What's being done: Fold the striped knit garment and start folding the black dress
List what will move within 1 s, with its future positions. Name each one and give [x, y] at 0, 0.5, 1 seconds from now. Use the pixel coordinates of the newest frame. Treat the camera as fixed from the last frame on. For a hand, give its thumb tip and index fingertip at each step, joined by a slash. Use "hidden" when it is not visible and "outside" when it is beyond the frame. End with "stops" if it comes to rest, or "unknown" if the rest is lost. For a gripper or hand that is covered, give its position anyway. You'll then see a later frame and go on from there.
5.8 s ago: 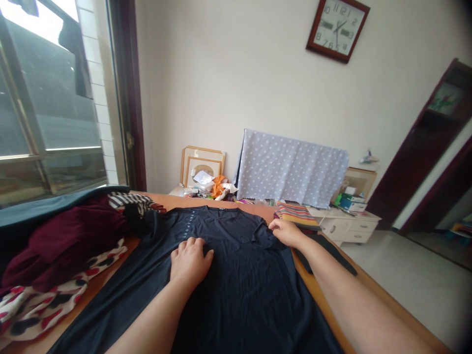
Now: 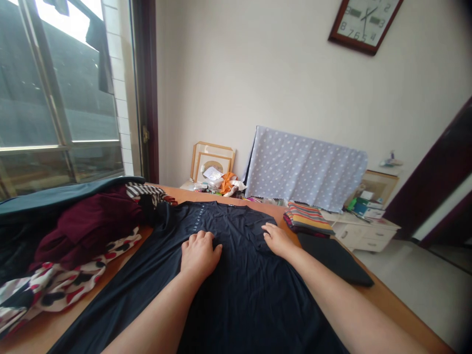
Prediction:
black dress: [224, 281] [224, 287] [223, 298]
right hand: [265, 236]/[261, 228] [294, 248]/[287, 244] [282, 288]/[274, 284]

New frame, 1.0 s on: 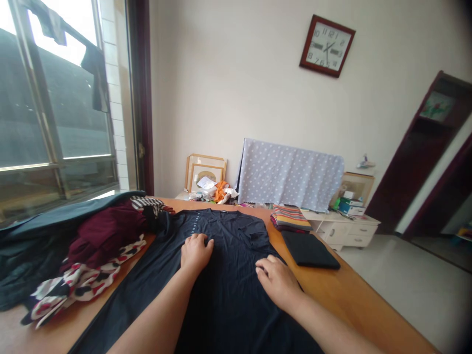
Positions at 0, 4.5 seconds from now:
left hand: [213, 241]/[207, 240] [180, 236]/[186, 235]

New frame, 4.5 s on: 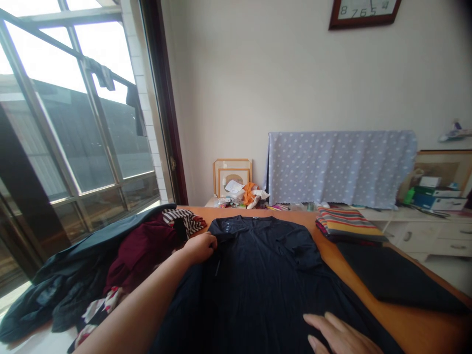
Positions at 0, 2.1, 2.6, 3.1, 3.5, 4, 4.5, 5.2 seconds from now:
black dress: [260, 300] [256, 307] [259, 307] [258, 306] [259, 323] stops
left hand: [210, 251]/[216, 249] [214, 225]/[214, 223] [208, 263]/[212, 257] [210, 259]/[207, 261] [199, 275]/[202, 265] outside/[165, 345] unknown

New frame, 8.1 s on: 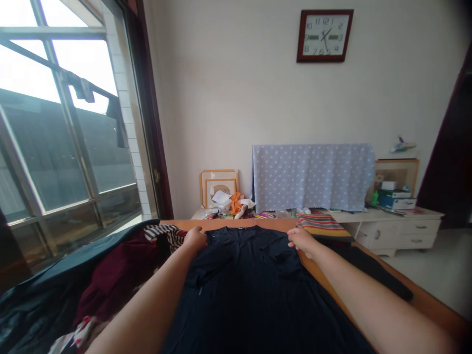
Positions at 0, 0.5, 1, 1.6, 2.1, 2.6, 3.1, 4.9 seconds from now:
black dress: [249, 310] [250, 315] [250, 314] outside outside outside outside outside
right hand: [288, 239]/[287, 235] [276, 235]/[281, 225] [277, 238]/[276, 236] outside unknown

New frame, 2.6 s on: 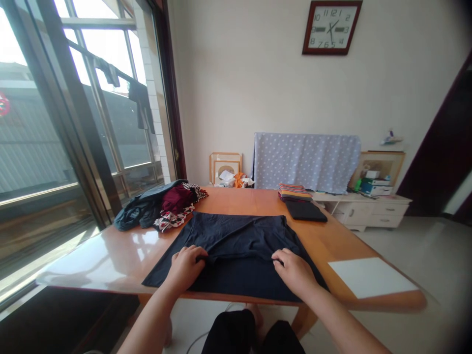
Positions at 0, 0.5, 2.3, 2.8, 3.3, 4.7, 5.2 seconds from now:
black dress: [238, 254] [238, 254] [238, 256] [239, 251] [242, 246] [241, 237] [238, 239]
left hand: [200, 263]/[206, 258] [192, 276]/[197, 276] [193, 222]/[193, 221] [204, 225]/[201, 226] [211, 222]/[207, 221] [273, 228]/[271, 231] [292, 243]/[291, 246]
right hand: [279, 263]/[273, 262] [285, 285]/[278, 285] [274, 270]/[274, 276] [292, 246]/[296, 249] [296, 247]/[302, 254] [284, 228]/[284, 228] [287, 220]/[287, 220]

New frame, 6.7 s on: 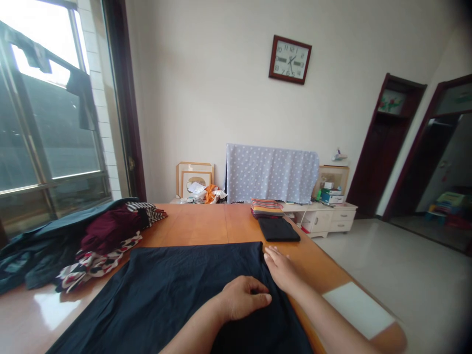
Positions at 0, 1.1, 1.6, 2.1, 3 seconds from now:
black dress: [193, 297] [189, 331] stops
left hand: [270, 299]/[270, 296] [161, 343]/[156, 310] [109, 352]/[113, 326] outside/[105, 347] [77, 336]/[54, 351]
right hand: [266, 257]/[264, 250] [256, 310]/[258, 289] [258, 313]/[258, 291] [259, 348]/[255, 318] [286, 320]/[280, 309]

